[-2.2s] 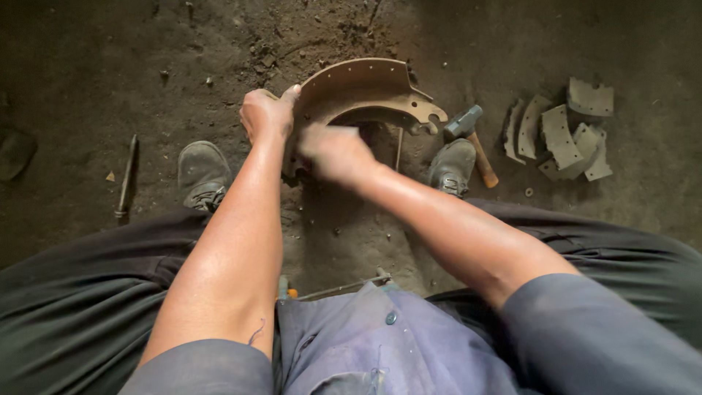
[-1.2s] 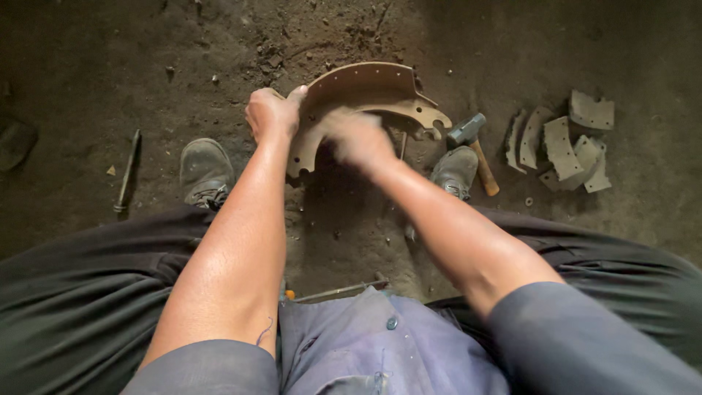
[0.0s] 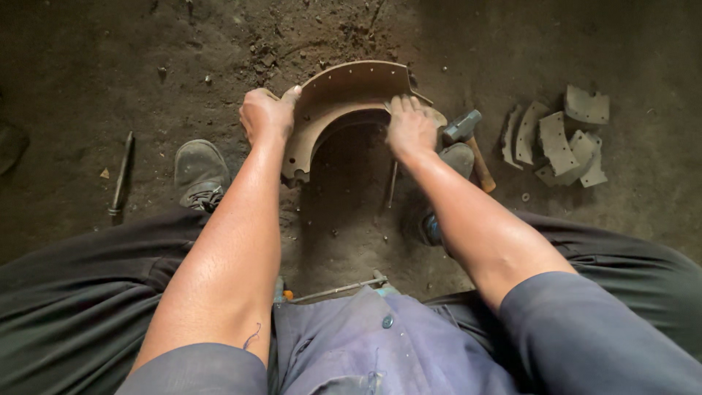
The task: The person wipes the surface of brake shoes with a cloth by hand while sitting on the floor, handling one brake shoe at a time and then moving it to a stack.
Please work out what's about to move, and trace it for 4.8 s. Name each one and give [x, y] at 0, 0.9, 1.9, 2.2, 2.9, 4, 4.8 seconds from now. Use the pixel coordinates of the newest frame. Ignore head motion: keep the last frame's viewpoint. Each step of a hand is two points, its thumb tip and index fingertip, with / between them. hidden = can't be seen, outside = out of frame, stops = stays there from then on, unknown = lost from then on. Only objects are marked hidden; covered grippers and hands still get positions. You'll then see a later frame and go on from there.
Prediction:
small grey cloth: [399, 106] [353, 115] [389, 108] [332, 127] [336, 122] [335, 146] [331, 127]
right hand: [387, 134]/[394, 98] [347, 139]/[332, 113] [382, 126]/[379, 111] [322, 144]/[310, 131] [335, 142]/[316, 126] [313, 170]/[294, 159] [331, 149]/[315, 140]

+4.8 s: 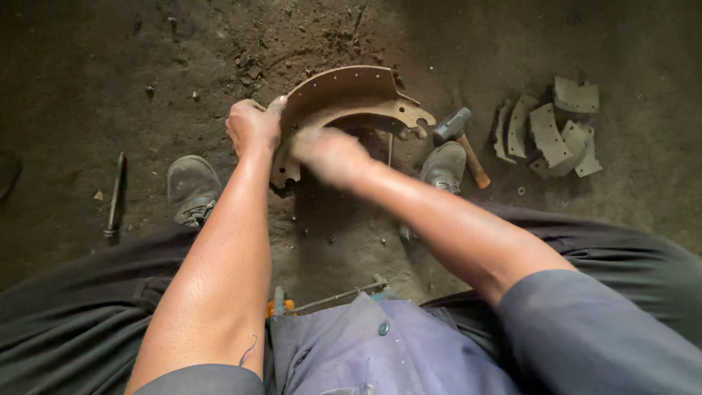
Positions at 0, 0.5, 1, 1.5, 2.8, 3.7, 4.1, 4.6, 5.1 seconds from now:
small grey cloth: [318, 135] [319, 130] [333, 126] [352, 114] [320, 124] [340, 115] [310, 155] stops
right hand: [319, 156]/[303, 149] [315, 153]/[296, 144] [327, 144]/[307, 131] [347, 137]/[334, 117] [329, 165]/[302, 132] [345, 150]/[318, 123] [312, 191]/[286, 179] [308, 187]/[287, 178] [317, 182]/[292, 180]

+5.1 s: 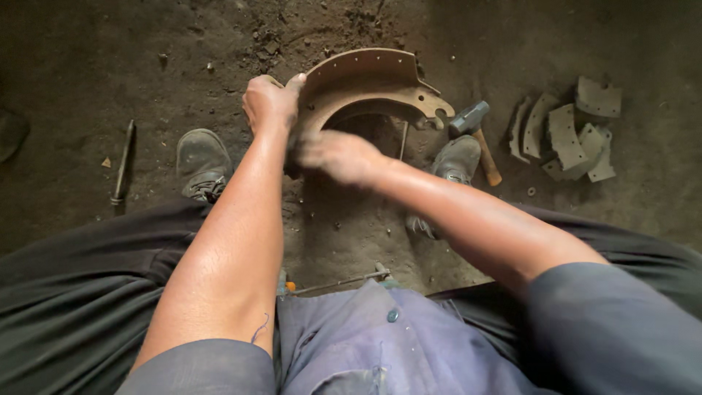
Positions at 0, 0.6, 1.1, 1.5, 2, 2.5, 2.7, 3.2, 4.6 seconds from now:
small grey cloth: [320, 139] [339, 100] [340, 104] [351, 94] [336, 95] [338, 96] [372, 93] [342, 92] [366, 94]
right hand: [329, 167]/[304, 163] [351, 131]/[321, 106] [342, 136]/[325, 104] [351, 110]/[333, 90] [341, 130]/[326, 102] [342, 119]/[327, 95] [370, 114]/[357, 90] [347, 122]/[331, 96] [366, 115]/[351, 90]

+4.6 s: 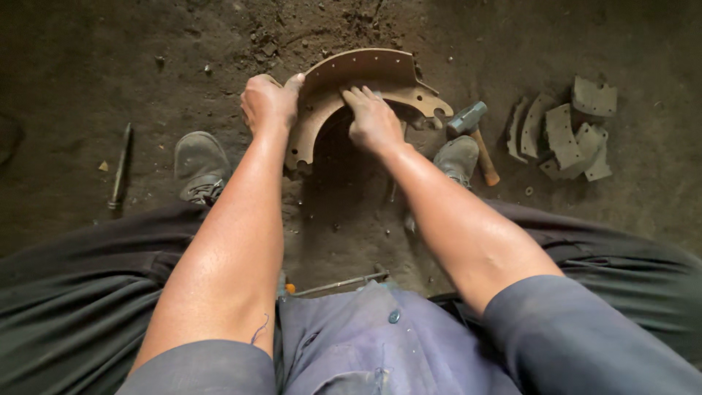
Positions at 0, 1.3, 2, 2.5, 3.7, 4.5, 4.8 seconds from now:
small grey cloth: [365, 93] [373, 97] [334, 105] [414, 103] [373, 99] [360, 100] [385, 101]
right hand: [365, 114]/[351, 89] [364, 110]/[357, 102] [334, 124]/[325, 114] [376, 106]/[375, 89] [375, 128]/[366, 84] [338, 137]/[346, 90] [369, 135]/[382, 81]

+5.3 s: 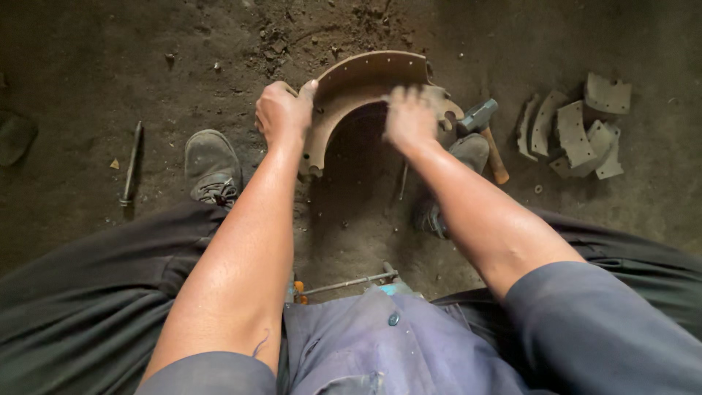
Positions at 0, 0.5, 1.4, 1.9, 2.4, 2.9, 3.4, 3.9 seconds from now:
small grey cloth: [408, 99] [398, 104] [365, 106] [361, 104] [363, 104] [371, 103] [385, 103] [389, 102]
right hand: [383, 136]/[396, 87] [383, 139]/[391, 93] [363, 142]/[366, 95] [359, 141]/[354, 89] [363, 139]/[363, 92] [355, 142]/[355, 89] [354, 147]/[350, 91] [356, 135]/[357, 86]

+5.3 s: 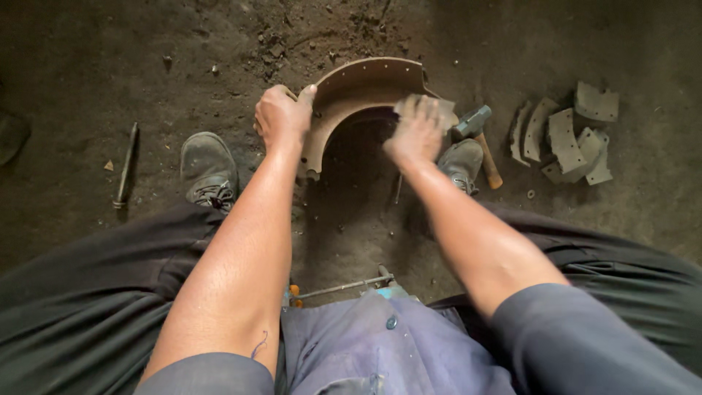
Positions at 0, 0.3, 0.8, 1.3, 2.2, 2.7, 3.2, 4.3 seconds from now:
small grey cloth: [426, 110] [370, 110] [351, 114] [361, 110] [406, 106] [408, 107] [382, 105] [334, 143]
right hand: [394, 143]/[411, 92] [359, 151]/[351, 99] [353, 149]/[339, 104] [346, 150]/[340, 95] [390, 139]/[397, 96] [391, 143]/[397, 100] [373, 141]/[379, 89] [325, 178]/[311, 166]

